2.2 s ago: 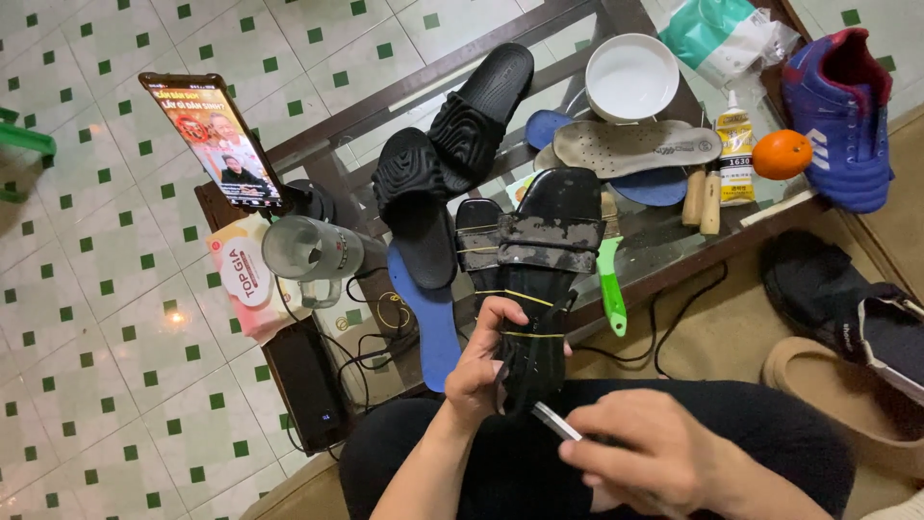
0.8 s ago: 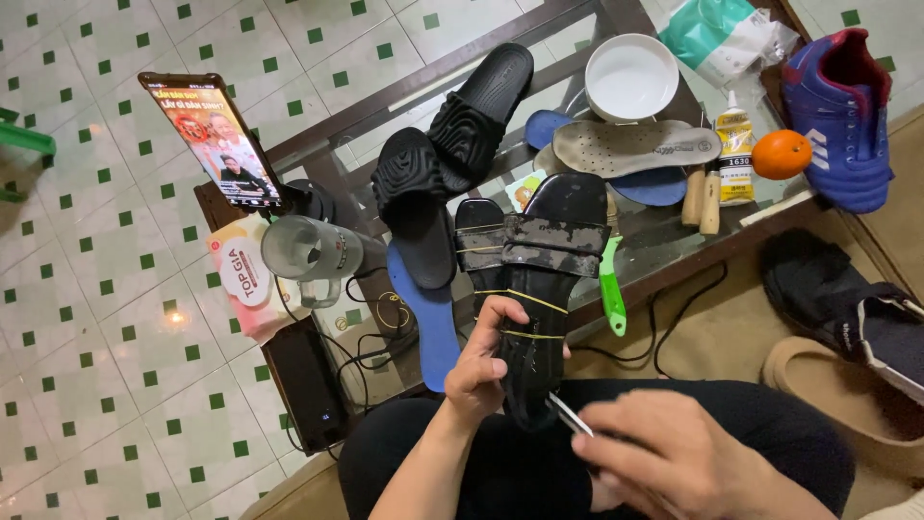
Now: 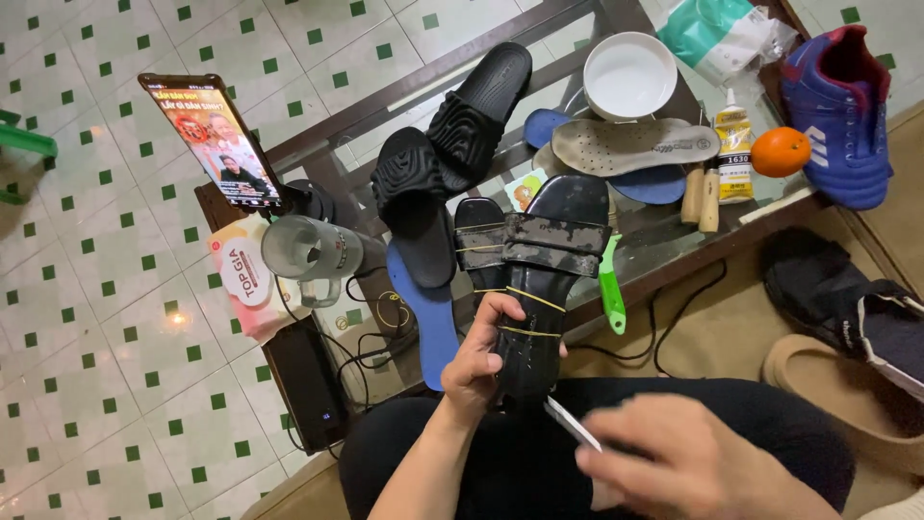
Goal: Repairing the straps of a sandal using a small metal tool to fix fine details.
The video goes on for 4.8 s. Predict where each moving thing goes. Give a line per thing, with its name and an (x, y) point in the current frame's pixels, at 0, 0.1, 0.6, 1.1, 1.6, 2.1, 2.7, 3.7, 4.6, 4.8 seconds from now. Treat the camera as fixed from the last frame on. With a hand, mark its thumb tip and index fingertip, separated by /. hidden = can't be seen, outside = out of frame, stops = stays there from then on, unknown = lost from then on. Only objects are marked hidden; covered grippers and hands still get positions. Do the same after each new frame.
metal tweezers: (601, 449) (615, 440) (599, 431) (627, 470) (630, 396) (631, 387) (596, 419) (565, 405) stops
left hand: (499, 365)/(521, 319) (500, 363)/(523, 318) (503, 365)/(531, 326) (523, 364)/(522, 297) (539, 375)/(526, 300) (546, 378)/(531, 307) (526, 381)/(517, 305) (518, 383)/(513, 308) (511, 380)/(506, 348) (508, 379)/(498, 354)
right hand: (615, 484)/(587, 453) (600, 449)/(574, 415) (586, 441)/(560, 409) (611, 476)/(580, 461) (632, 411)/(590, 380) (635, 400)/(591, 381) (596, 442)/(569, 398) (554, 401)/(544, 385) stops

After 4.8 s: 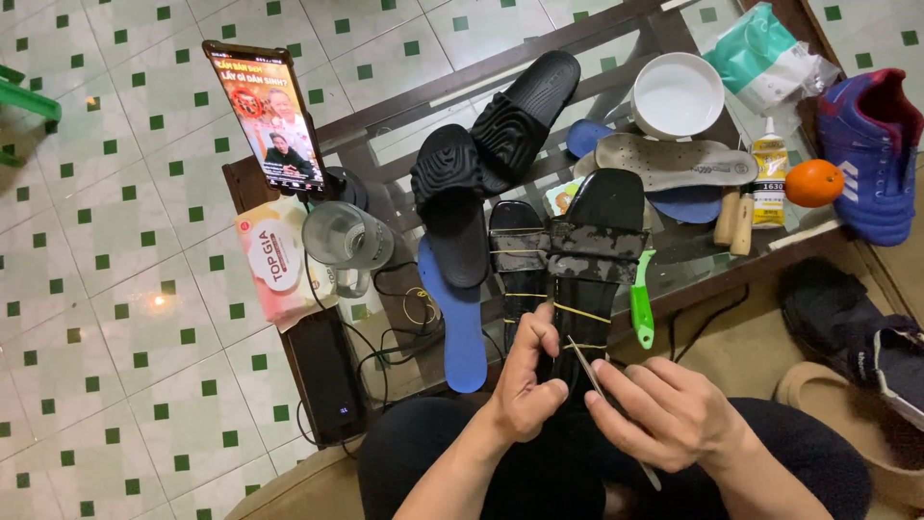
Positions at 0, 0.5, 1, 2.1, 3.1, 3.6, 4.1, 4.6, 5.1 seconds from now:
black sandal with camouflage strap and rubber bands: (589, 286) (618, 308) (627, 313) (602, 301) (613, 310) (634, 348) (636, 375) stops
metal tweezers: (612, 410) (670, 397) (671, 359) (648, 345) (671, 346) (657, 407) (660, 420) (655, 421) (651, 425)
left hand: (556, 384)/(546, 358) (567, 383)/(567, 329) (572, 380)/(575, 330) (568, 374)/(566, 321) (562, 371)/(564, 322) (558, 377)/(579, 334) (553, 385)/(584, 349) stops
right hand: (599, 411)/(592, 396) (670, 406)/(639, 388) (674, 357)/(635, 357) (650, 335)/(620, 349) (667, 347)/(636, 342) (646, 416)/(626, 397) (649, 425)/(628, 408) (659, 430)/(622, 410) (634, 428)/(623, 412)

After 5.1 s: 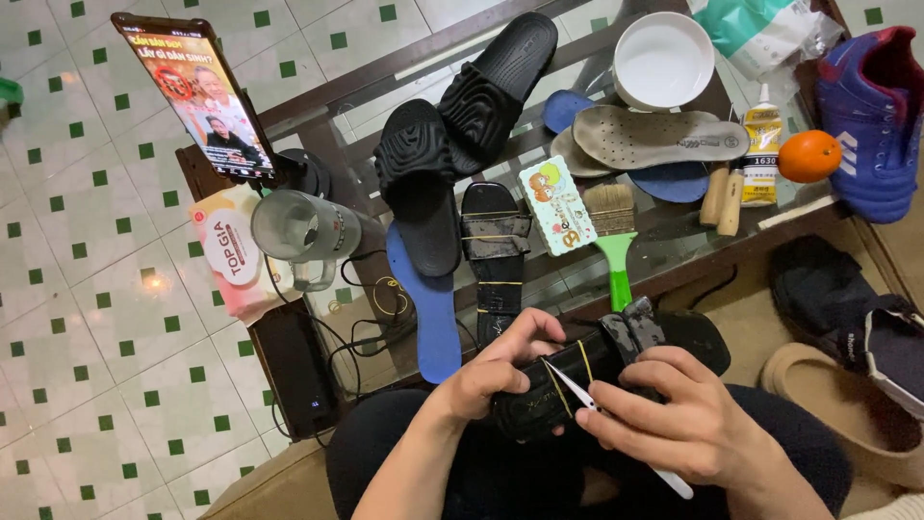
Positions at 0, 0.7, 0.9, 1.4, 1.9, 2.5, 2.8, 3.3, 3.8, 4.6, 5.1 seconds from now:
black sandal with camouflage strap and rubber bands: (606, 367) (601, 348) (592, 341) (572, 287) stops
metal tweezers: (615, 426) (617, 411) (624, 388) (643, 384) (624, 348) (622, 331) (624, 329) (621, 349) (632, 319) (626, 341) (629, 335)
left hand: (524, 386)/(557, 346) (524, 384)/(549, 339) (526, 380)/(551, 338) (527, 369)/(523, 308) (522, 372)/(525, 310) (534, 369)/(536, 307) (533, 367)/(534, 309) (522, 362)/(523, 303) (532, 366)/(533, 307) (520, 361)/(522, 301) (525, 366)/(529, 303)
right hand: (597, 429)/(587, 412) (608, 408)/(589, 396) (614, 382)/(598, 375) (633, 394)/(613, 371) (645, 349)/(600, 338) (641, 320)/(606, 327) (648, 322)/(607, 322) (639, 358)/(590, 345) (658, 309)/(623, 316) (668, 352)/(608, 345) (657, 332)/(618, 336)

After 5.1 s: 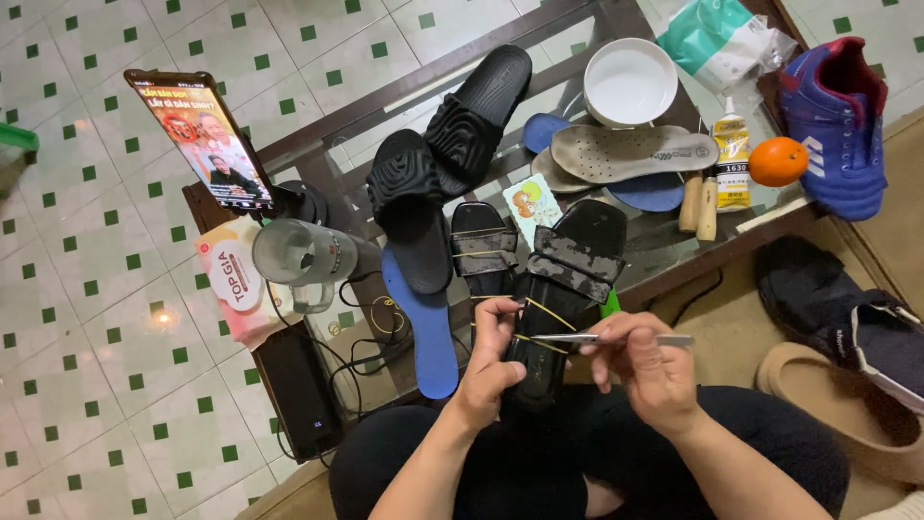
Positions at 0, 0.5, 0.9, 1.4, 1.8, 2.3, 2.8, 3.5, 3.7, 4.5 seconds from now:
black sandal with camouflage strap and rubber bands: (560, 300) (564, 303) (558, 299) (558, 293) (557, 286) (540, 278) (549, 279) (544, 279) (543, 278) (554, 285)
metal tweezers: (612, 339) (644, 322) (612, 337) (603, 320) (633, 269) (604, 328) (602, 308) (613, 320) (604, 329) (660, 296)
left hand: (517, 375)/(518, 314) (522, 370)/(522, 315) (519, 373)/(517, 318) (523, 371)/(517, 309) (523, 360)/(510, 296) (508, 349)/(494, 293) (521, 358)/(509, 296) (508, 350)/(496, 294) (506, 349)/(496, 295) (524, 364)/(516, 300)
right hand: (638, 335)/(602, 340) (672, 325)/(631, 324) (655, 334)/(604, 338) (634, 306)/(602, 313) (663, 257)/(626, 262) (646, 324)/(590, 323) (637, 298)/(601, 301) (649, 324)/(598, 320) (644, 332)/(588, 327) (682, 306)/(650, 286)

